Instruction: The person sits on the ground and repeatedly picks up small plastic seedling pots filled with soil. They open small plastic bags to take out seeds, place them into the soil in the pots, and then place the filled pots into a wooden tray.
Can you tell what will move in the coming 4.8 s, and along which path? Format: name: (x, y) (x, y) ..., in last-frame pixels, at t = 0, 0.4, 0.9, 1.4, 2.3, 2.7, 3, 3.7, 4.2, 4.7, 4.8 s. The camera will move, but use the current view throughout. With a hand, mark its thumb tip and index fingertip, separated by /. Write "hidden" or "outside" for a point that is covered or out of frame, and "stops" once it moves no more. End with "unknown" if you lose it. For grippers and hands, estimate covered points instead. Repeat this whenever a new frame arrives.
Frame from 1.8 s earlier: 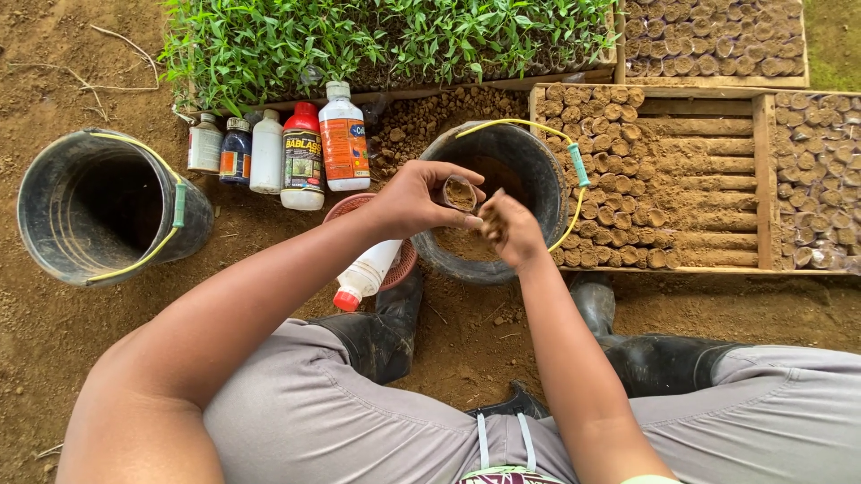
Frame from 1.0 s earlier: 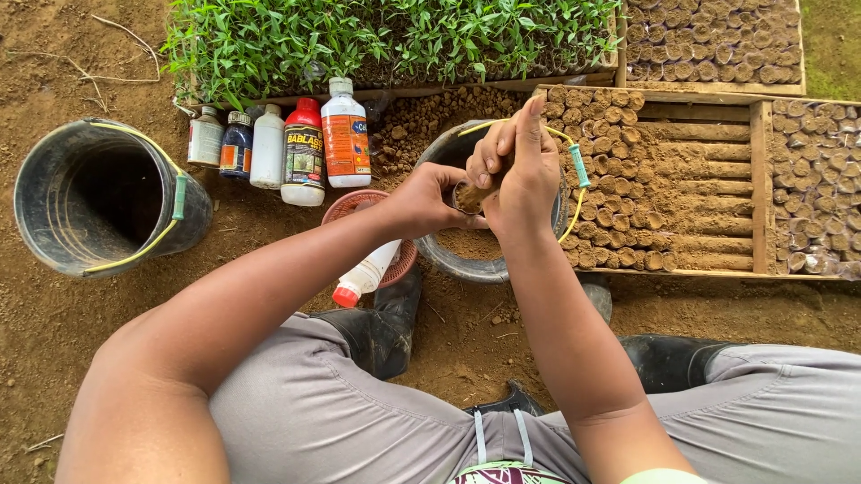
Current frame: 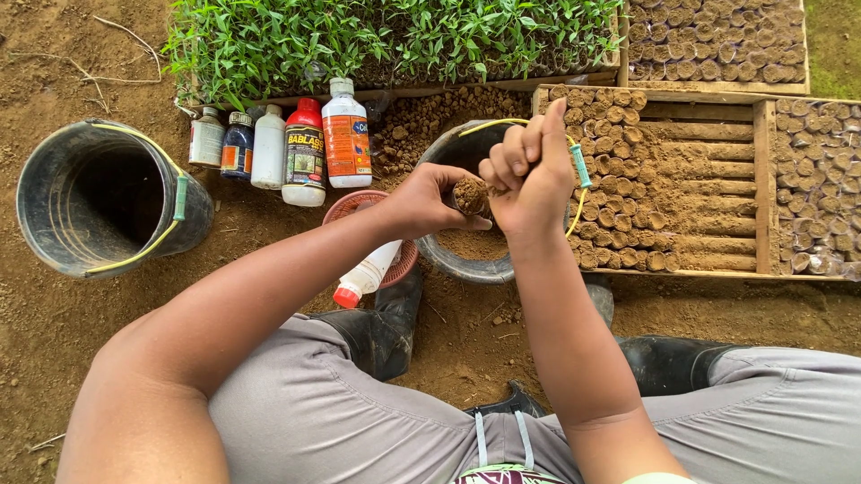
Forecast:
left hand: (482, 230)/(486, 198) (479, 172)/(483, 191) (478, 195)/(482, 185) (476, 186)/(483, 183) (478, 191)/(483, 189) (472, 174)/(481, 183) (473, 183)/(478, 185) (471, 183)/(479, 183) (470, 184)/(481, 183) (472, 225)/(480, 189) (468, 224)/(474, 193)
right hand: (573, 106)/(540, 160) (567, 163)/(550, 196) (531, 195)/(512, 204) (568, 154)/(537, 172) (594, 130)/(558, 159) (541, 194)/(520, 212) (480, 225)/(480, 227) (464, 249)/(466, 250) (470, 235)/(471, 232) (539, 117)/(506, 159) (510, 121)/(480, 165)

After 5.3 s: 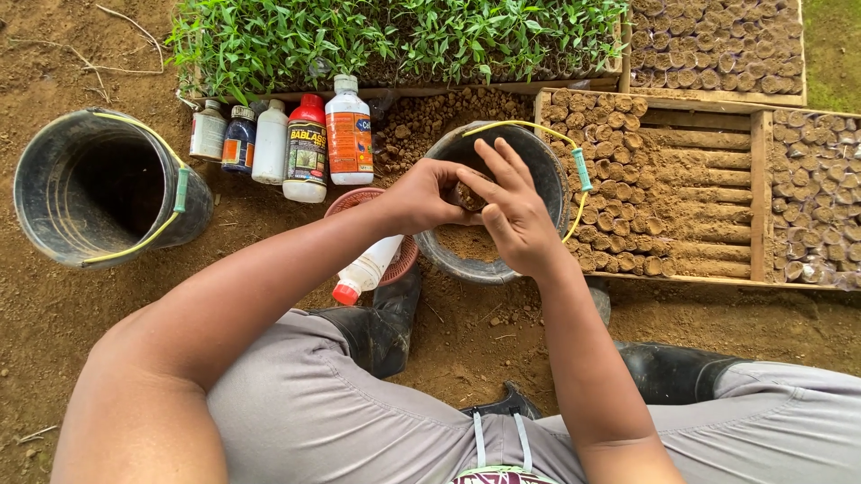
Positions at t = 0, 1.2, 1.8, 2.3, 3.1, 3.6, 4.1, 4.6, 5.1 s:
small soil-filled plastic seedling pot: (468, 196) (466, 195) (463, 195) (466, 196) (472, 193) (470, 192) (468, 200) (502, 207) (645, 212)
left hand: (477, 223)/(483, 191) (472, 221)/(481, 193) (477, 222)/(489, 191) (477, 223)/(483, 196) (478, 184)/(487, 182) (481, 200)/(488, 185) (456, 143)/(476, 152) (503, 166)/(484, 160) (475, 231)/(466, 202)
right hand: (489, 210)/(461, 167) (456, 240)/(462, 167) (444, 245)/(451, 175) (452, 238)/(465, 165) (505, 218)/(521, 141) (507, 210)/(521, 141) (458, 229)/(467, 168) (499, 221)/(499, 198) (633, 220)/(647, 208)

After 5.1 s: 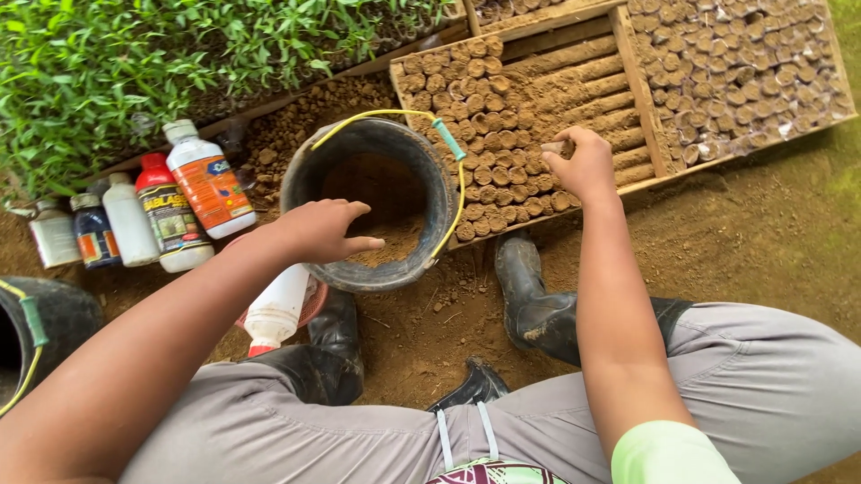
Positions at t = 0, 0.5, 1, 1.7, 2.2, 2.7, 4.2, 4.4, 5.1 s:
left hand: (377, 245)/(363, 213) (381, 238)/(369, 213) (376, 239)/(364, 216) (352, 230)/(334, 190) (295, 265)/(272, 236) (293, 242)/(258, 226) (327, 261)/(324, 224) (332, 271)/(332, 233) (337, 283)/(342, 235)
right hand: (545, 161)/(555, 144) (549, 161)/(559, 150) (547, 154)/(544, 155) (390, 203)/(393, 192) (311, 243)/(310, 224) (311, 297)/(303, 283) (364, 208)/(372, 187) (365, 206)/(372, 188) (373, 199)/(372, 189)

